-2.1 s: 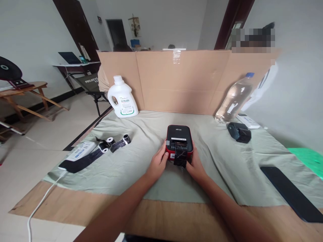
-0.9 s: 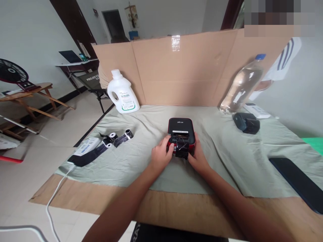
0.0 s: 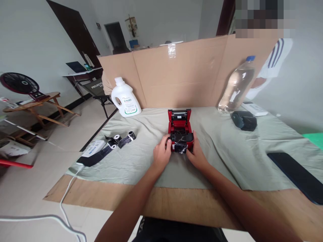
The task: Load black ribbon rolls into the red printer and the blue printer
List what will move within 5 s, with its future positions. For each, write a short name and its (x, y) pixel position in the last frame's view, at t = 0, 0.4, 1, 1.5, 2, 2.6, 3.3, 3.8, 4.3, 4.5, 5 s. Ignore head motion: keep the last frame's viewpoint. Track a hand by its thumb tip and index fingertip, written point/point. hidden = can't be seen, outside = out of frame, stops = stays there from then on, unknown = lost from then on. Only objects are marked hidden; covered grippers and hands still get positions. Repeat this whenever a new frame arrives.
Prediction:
black ribbon roll: (180, 137) (180, 137) (179, 134) (157, 121) (135, 125) (134, 130) (125, 124) (123, 125) (127, 129) stops
black ribbon roll: (117, 138) (117, 138) (117, 138) (117, 138) (117, 138) (117, 138) (117, 138) (117, 138) (117, 138) (116, 138) (137, 113)
left hand: (169, 140)/(171, 136) (169, 141)/(171, 136) (179, 134)/(183, 134) (150, 120)/(153, 121) (130, 121)/(129, 125) (133, 126)/(132, 128) (123, 120)/(121, 123) (126, 127)/(121, 126) (119, 131)/(116, 130) (117, 140)/(118, 135) (133, 115)/(132, 108)
right hand: (184, 147)/(194, 131) (185, 146)/(193, 131) (185, 147)/(194, 131) (185, 146)/(193, 130) (185, 146)/(193, 130) (185, 146)/(192, 130) (185, 146)/(192, 130) (184, 146)/(192, 130) (184, 146)/(192, 130) (184, 146)/(192, 130) (193, 134)/(190, 123)

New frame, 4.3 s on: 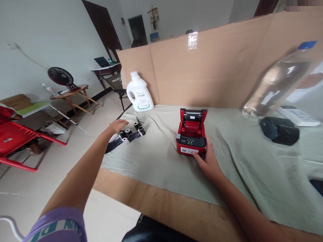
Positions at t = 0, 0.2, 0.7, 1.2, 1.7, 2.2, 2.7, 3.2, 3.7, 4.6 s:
black ribbon roll: (128, 132) (126, 132) (143, 111) (195, 122) (190, 129) (189, 133) (189, 133) hidden hidden hidden
left hand: (130, 125)/(127, 124) (127, 134)/(129, 129) (142, 112)/(142, 104) (192, 129)/(188, 118) (191, 152)/(194, 146) (187, 147)/(192, 145) (185, 148)/(190, 147) (183, 143)/(184, 133) (178, 140)/(182, 133) (178, 140)/(182, 133)
right hand: (194, 151)/(205, 135) (194, 151)/(205, 134) (206, 140)/(204, 127) (198, 124)/(196, 122) (194, 129)/(191, 127) (196, 124)/(197, 127) (204, 124)/(203, 121) (203, 134)/(205, 123) (203, 134)/(204, 124) (204, 135)/(203, 126)

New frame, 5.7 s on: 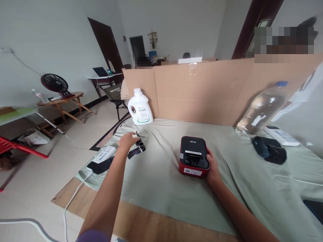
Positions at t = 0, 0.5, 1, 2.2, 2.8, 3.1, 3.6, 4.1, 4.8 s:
red and black label printer: hidden (194, 156) (195, 156) (143, 127) stops
small dark blue printer: (270, 149) (270, 149) (270, 149) (270, 149) (269, 148) (266, 148) (194, 154) (190, 158) (191, 159)
black ribbon roll: (136, 138) (126, 145) (126, 148) stops
left hand: (139, 138)/(136, 135) (130, 147)/(127, 146) (171, 153)/(172, 147) (132, 125)/(135, 125) (178, 177)/(181, 165) (177, 183)/(181, 170) (178, 185)/(181, 171) (177, 179)/(178, 167) (183, 155)/(184, 150)

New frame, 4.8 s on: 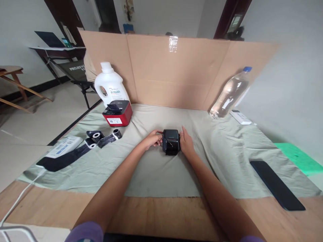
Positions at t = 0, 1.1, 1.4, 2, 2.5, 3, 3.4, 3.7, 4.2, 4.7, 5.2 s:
black ribbon roll: hidden hidden hidden (171, 138) (171, 138) (171, 138) (171, 138) (170, 135) (153, 124) (90, 155) (91, 155)
left hand: (163, 138)/(164, 134) (164, 138)/(164, 131) (164, 138)/(165, 133) (162, 139)/(163, 129) (164, 137)/(163, 128) (160, 140)/(160, 130) (163, 136)/(166, 131) (169, 137)/(174, 136) (152, 127)/(150, 117) (95, 157)/(89, 154) (108, 136)/(106, 130)

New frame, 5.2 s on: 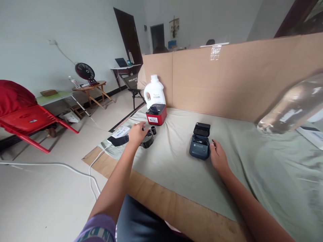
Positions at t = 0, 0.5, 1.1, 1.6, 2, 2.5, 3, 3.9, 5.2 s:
thin black ribbon roll with white core: (153, 130) (168, 132) (197, 135) (194, 123) (190, 127) (181, 130) (185, 138) (199, 140) hidden
black plastic spindle: hidden hidden (163, 129) (177, 128) (180, 133) hidden hidden hidden hidden
right hand: (212, 143)/(211, 139) (211, 143)/(210, 140) (194, 136)/(192, 133) (193, 122)/(196, 125) (190, 125)/(192, 126) (180, 130)/(181, 134) (188, 134)/(186, 133) (204, 139)/(200, 137) (203, 141)/(201, 135)

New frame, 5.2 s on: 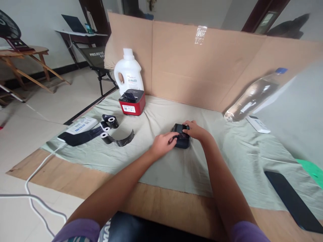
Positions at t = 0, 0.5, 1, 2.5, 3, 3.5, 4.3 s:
red and black label printer: (132, 102) (132, 102) (132, 102) (133, 103) (132, 102) (136, 101) (186, 129)
small dark blue printer: (181, 136) (184, 136) (236, 128) stops
left hand: (175, 139)/(177, 135) (182, 148)/(179, 128) (235, 138)/(231, 121) (124, 99)/(123, 99) (125, 102)/(125, 104) (130, 99)/(128, 102) (178, 134)/(175, 125)

